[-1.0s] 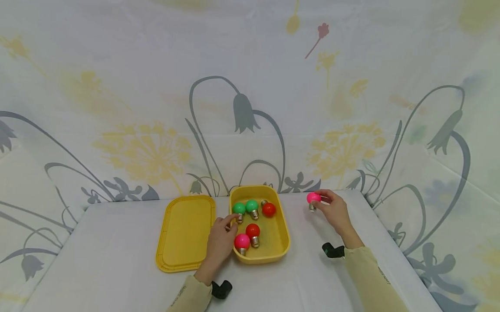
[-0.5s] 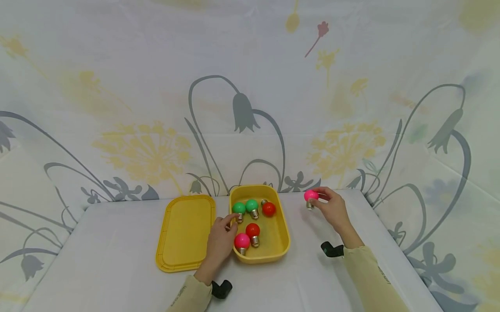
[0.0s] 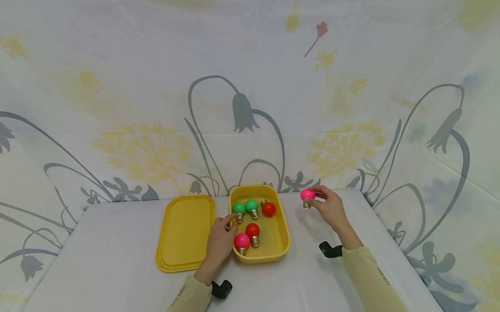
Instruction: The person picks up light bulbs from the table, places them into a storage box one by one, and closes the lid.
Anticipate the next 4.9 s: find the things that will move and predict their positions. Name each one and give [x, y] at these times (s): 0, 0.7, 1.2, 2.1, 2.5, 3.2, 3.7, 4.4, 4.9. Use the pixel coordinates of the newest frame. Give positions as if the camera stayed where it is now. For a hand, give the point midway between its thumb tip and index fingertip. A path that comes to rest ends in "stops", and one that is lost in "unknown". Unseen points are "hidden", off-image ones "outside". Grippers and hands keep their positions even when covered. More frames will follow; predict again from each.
pink light bulb: [307, 197] [299, 198] [291, 201] [281, 203] [276, 204] [267, 204] [262, 204] [257, 207] [257, 210]
right hand: [309, 194] [299, 196] [292, 198] [280, 200] [276, 202] [266, 201] [262, 201] [257, 204] [258, 206]

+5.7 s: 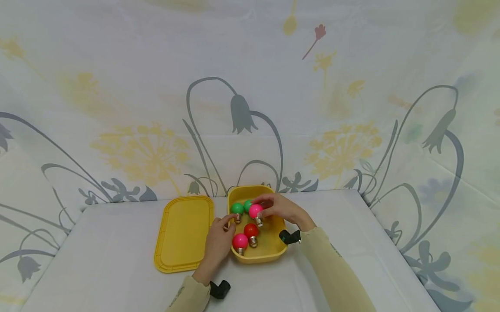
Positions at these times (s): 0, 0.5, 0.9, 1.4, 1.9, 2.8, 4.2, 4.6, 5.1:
pink light bulb: [256, 212] [257, 213] [256, 214] [257, 216] [257, 219] [259, 221] stops
right hand: [256, 209] [257, 210] [257, 211] [257, 213] stops

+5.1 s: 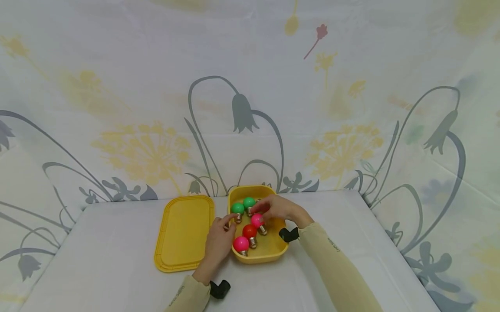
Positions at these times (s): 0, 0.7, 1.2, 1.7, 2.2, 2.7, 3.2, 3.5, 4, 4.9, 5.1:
pink light bulb: [258, 222] [270, 219] stops
left hand: [239, 219] [239, 218] [239, 219] [240, 219] [239, 219] [239, 219] [239, 217] [234, 215] [231, 219] [194, 220] [187, 224]
right hand: [257, 216] [258, 209] [261, 202] [267, 199] [271, 200] [275, 205] [276, 211] [276, 212] [271, 215] [243, 219] [235, 220]

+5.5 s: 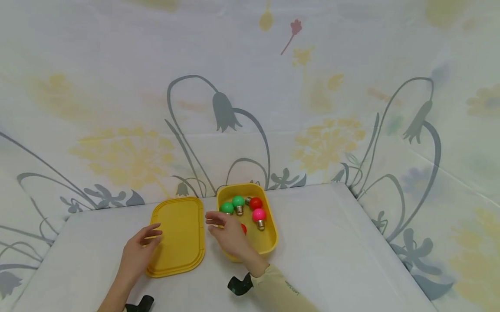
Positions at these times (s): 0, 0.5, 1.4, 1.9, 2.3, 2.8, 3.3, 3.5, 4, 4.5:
yellow box lid: [177, 236] [177, 236] [177, 236] [174, 236] [173, 236] [170, 237] [166, 234] [165, 231] [165, 227] [166, 225]
left hand: [163, 229] [152, 229] [149, 230] [152, 231] [150, 230] [145, 230] [139, 227] [138, 226] [136, 224] [135, 221]
right hand: [210, 220] [197, 221] [203, 220] [201, 223] [201, 223] [199, 223] [197, 221] [197, 218] [196, 212] [198, 211]

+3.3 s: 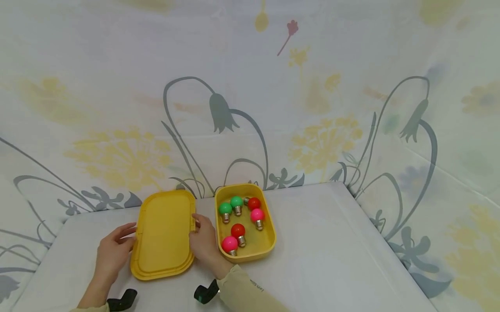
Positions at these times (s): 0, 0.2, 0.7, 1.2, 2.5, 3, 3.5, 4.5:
yellow box lid: [164, 235] [164, 232] [163, 229] [164, 226] [163, 218] [161, 215] stops
left hand: [138, 229] [136, 228] [134, 226] [133, 223] [134, 217] [132, 215] stops
right hand: [195, 222] [195, 219] [194, 213] [196, 212] [199, 206] stops

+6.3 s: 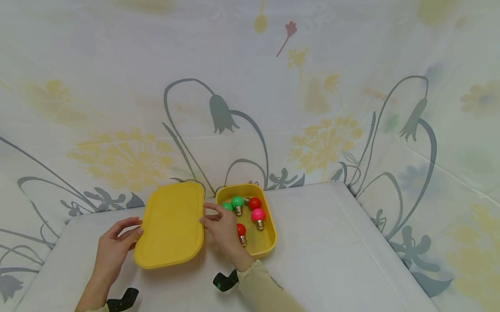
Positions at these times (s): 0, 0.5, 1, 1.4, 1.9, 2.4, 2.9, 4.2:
yellow box lid: [172, 224] [173, 225] [174, 226] [177, 226] [179, 225] [183, 225] [191, 225] [216, 224]
left hand: [146, 220] [147, 222] [148, 224] [150, 224] [153, 226] [156, 225] [165, 225] [192, 225]
right hand: [204, 211] [205, 211] [205, 212] [207, 214] [209, 213] [213, 213] [220, 212] [242, 212]

